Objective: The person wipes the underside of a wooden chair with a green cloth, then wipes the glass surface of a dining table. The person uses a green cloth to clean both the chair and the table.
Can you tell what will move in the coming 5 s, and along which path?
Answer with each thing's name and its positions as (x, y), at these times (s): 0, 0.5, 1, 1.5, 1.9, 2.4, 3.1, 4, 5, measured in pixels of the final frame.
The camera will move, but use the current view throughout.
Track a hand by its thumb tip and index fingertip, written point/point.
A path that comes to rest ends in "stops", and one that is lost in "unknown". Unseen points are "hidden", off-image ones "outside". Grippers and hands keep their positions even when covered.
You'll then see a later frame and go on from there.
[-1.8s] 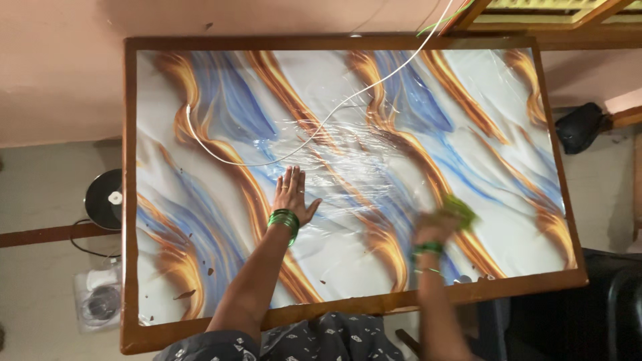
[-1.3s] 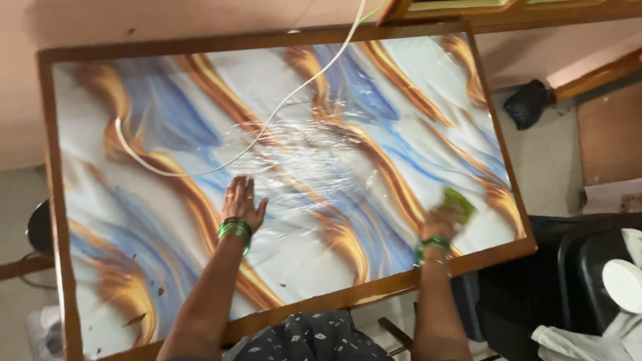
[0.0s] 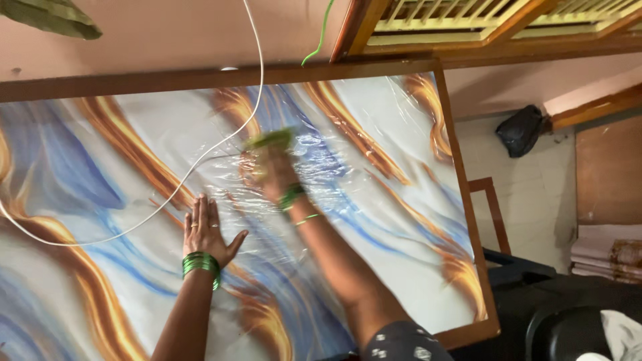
green cloth: (271, 142) (440, 127) (258, 101) (439, 88) (458, 195) (428, 296) (347, 360) (359, 299) (323, 202)
left hand: (247, 231)/(208, 198) (245, 232)/(210, 199) (248, 233)/(214, 201) (249, 233)/(216, 201) (240, 229)/(207, 195) (183, 292)/(150, 254) (100, 355)/(61, 319) outside/(68, 328) (140, 338)/(101, 294)
right hand: (261, 159)/(274, 142) (413, 128)/(439, 119) (250, 139)/(252, 105) (409, 95)/(434, 83) (425, 197)/(456, 189) (383, 291)/(423, 287) outside/(332, 354) (325, 295)/(359, 284) (284, 211)/(319, 193)

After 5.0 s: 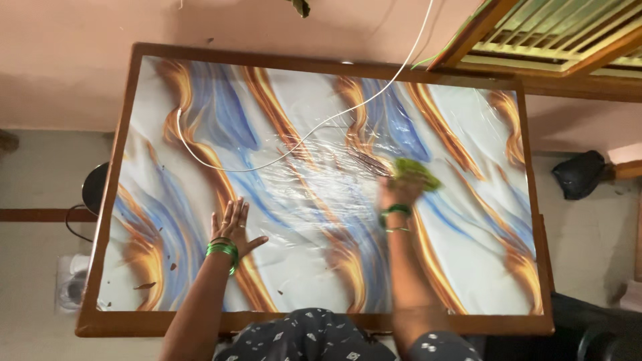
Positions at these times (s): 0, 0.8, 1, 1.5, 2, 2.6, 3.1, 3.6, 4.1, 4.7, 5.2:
green cloth: (415, 173) (475, 162) (412, 124) (267, 91) (478, 147) (320, 190) (395, 257) (311, 266) (285, 248) (305, 217) (217, 212)
left hand: (268, 240)/(245, 202) (271, 221)/(247, 188) (273, 220)/(248, 187) (274, 222)/(249, 192) (274, 219)/(251, 187) (270, 221)/(249, 193) (229, 246)/(235, 241) (202, 254)/(206, 254) (149, 243)/(144, 242) (141, 241)/(137, 238) (125, 229)/(121, 226)
right hand: (382, 175)/(412, 166) (447, 155)/(478, 157) (387, 124)/(414, 118) (257, 115)/(266, 106) (452, 143)/(480, 141) (299, 218)/(316, 189) (363, 258)/(397, 249) (292, 296)/(306, 268) (253, 274)/(280, 245) (288, 238)/(300, 232) (197, 256)/(211, 231)

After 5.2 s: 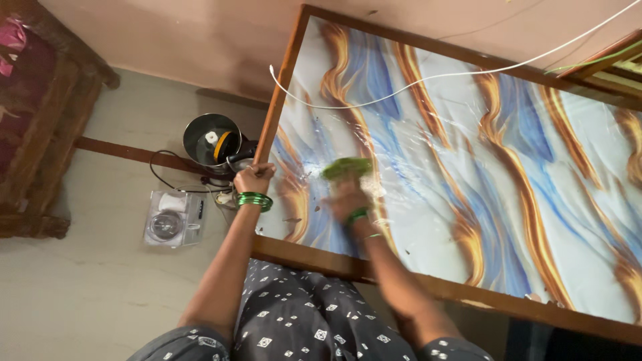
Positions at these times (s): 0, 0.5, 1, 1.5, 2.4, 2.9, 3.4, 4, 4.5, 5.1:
green cloth: (347, 168) (407, 137) (293, 143) (489, 124) (418, 59) (380, 33) (292, 83) (318, 87) (351, 143) (308, 189)
left hand: (274, 168)/(269, 164) (276, 148)/(272, 147) (285, 151)/(279, 151) (307, 149)/(305, 148) (314, 148)/(310, 150) (318, 146)/(314, 149) (316, 150)/(314, 152) (255, 118)/(250, 116) (239, 170)/(235, 165) (249, 172)/(248, 167)
right hand: (325, 204)/(334, 185) (390, 151)/(404, 138) (288, 181)/(287, 159) (463, 124)/(480, 125) (402, 72)/(423, 59) (355, 48)/(375, 37) (295, 111)/(291, 93) (300, 114)/(309, 90) (347, 166)/(354, 154) (310, 227)/(311, 214)

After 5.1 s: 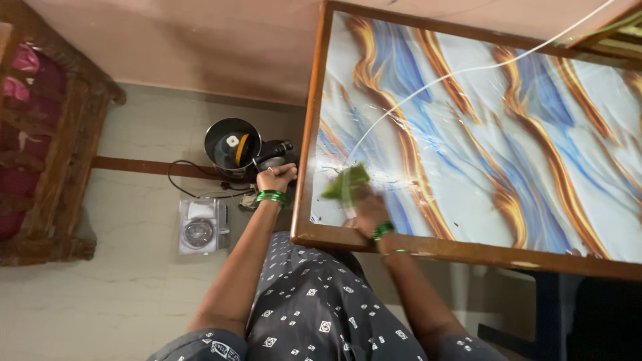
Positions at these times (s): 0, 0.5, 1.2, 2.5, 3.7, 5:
green cloth: (347, 182) (397, 193) (388, 192) (309, 188) (449, 191) (336, 124)
left hand: (295, 170)/(293, 166) (295, 168)/(295, 170) (303, 176)/(299, 172) (287, 168)/(289, 158) (317, 181)/(310, 161) (331, 187)/(314, 158)
right hand: (355, 217)/(352, 204) (400, 220)/(400, 209) (370, 200)/(382, 190) (315, 219)/(313, 189) (423, 202)/(446, 188) (335, 153)/(335, 132)

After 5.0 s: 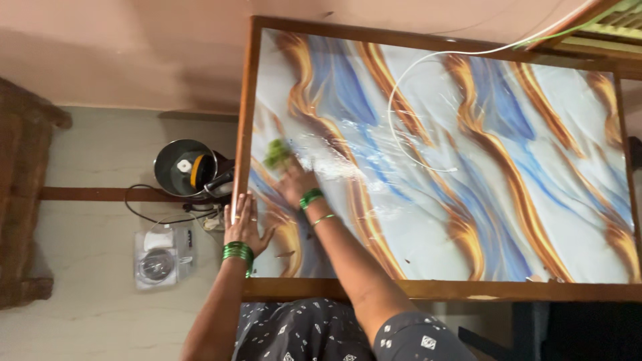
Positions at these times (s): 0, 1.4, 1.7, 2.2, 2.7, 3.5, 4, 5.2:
green cloth: (278, 153) (445, 89) (380, 62) (338, 34) (297, 81) (248, 131) (395, 209) (371, 247)
left hand: (273, 227)/(252, 197) (312, 168)/(288, 143) (314, 168)/(290, 143) (312, 171)/(289, 147) (314, 174)/(290, 149) (214, 202)/(211, 196) (231, 201)/(226, 201) (282, 215)/(293, 206)
right hand: (280, 185)/(277, 163) (416, 98)/(448, 87) (369, 89)/(379, 71) (314, 53)/(333, 35) (297, 115)/(295, 95) (234, 174)/(246, 136) (370, 226)/(395, 209) (342, 274)/(369, 251)

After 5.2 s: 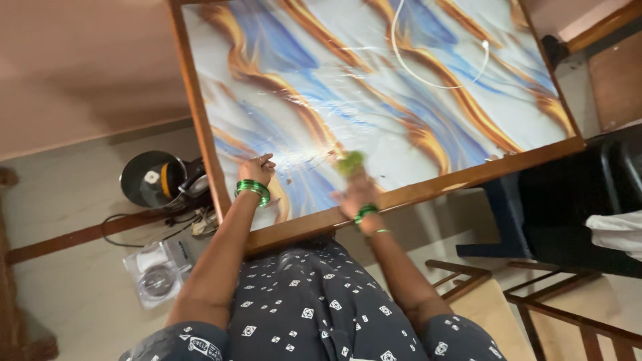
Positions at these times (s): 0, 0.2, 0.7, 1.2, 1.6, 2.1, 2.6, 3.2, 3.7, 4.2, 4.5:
green cloth: (350, 163) (334, 176) (460, 145) (388, 114) (487, 134) (383, 139) (423, 125) (389, 79) (486, 88) (533, 123) (499, 98)
left hand: (266, 164)/(273, 154) (287, 158)/(288, 150) (304, 150)/(295, 150) (303, 144)/(302, 141) (290, 138)/(288, 134) (319, 136)/(313, 138) (306, 142)/(307, 139) (319, 132)/(314, 134) (378, 111)/(358, 87) (385, 105)/(368, 86) (384, 105)/(369, 87)
right hand: (334, 195)/(350, 168) (331, 207)/(339, 179) (424, 153)/(457, 144) (375, 139)/(385, 109) (456, 140)/(486, 132) (376, 166)/(386, 143) (398, 145)/(422, 127) (383, 102)/(392, 83) (465, 105)/(485, 90) (513, 136)/(532, 125) (478, 115)/(499, 100)

